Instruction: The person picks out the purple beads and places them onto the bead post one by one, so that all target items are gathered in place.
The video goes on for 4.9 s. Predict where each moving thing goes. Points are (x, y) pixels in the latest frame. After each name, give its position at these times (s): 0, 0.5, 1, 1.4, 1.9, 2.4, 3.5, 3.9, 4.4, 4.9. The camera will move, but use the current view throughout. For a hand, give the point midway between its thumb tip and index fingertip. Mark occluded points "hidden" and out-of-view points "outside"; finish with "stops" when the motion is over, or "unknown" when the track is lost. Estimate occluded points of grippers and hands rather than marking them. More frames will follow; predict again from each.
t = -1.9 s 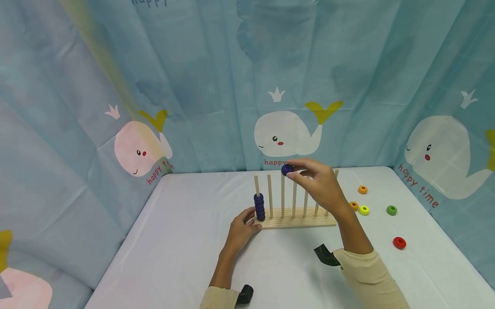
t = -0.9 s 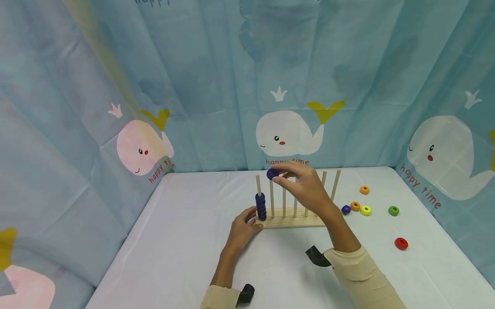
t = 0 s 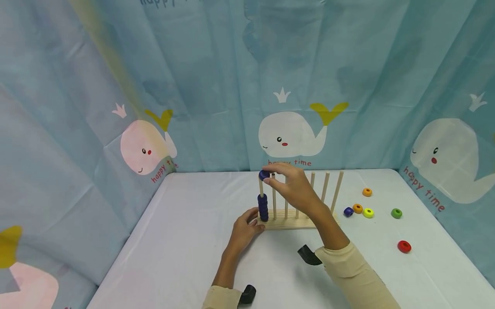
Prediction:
purple bead: (264, 175) (261, 174) (261, 185) (261, 193) stops
right hand: (260, 176) (257, 175) (256, 175) (262, 172) (277, 172) (296, 177) (340, 179) (345, 181) (345, 188) (342, 198)

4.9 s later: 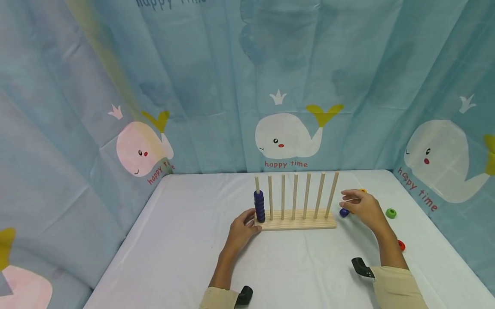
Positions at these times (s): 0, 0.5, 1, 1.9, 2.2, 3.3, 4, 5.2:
purple bead: (343, 213) (343, 213) (342, 213) (341, 212) (342, 208) (347, 187) (350, 173) (324, 165)
right hand: (338, 198) (338, 205) (338, 207) (337, 212) (338, 208) (346, 186) (348, 172) (321, 165)

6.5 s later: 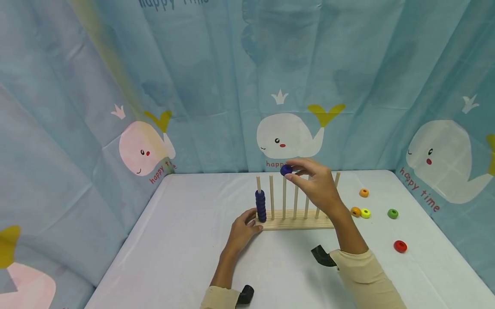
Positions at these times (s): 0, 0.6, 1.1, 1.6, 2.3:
purple bead: (286, 170) (273, 172) (266, 174) (260, 175) (259, 189)
right hand: (282, 171) (269, 172) (260, 175) stops

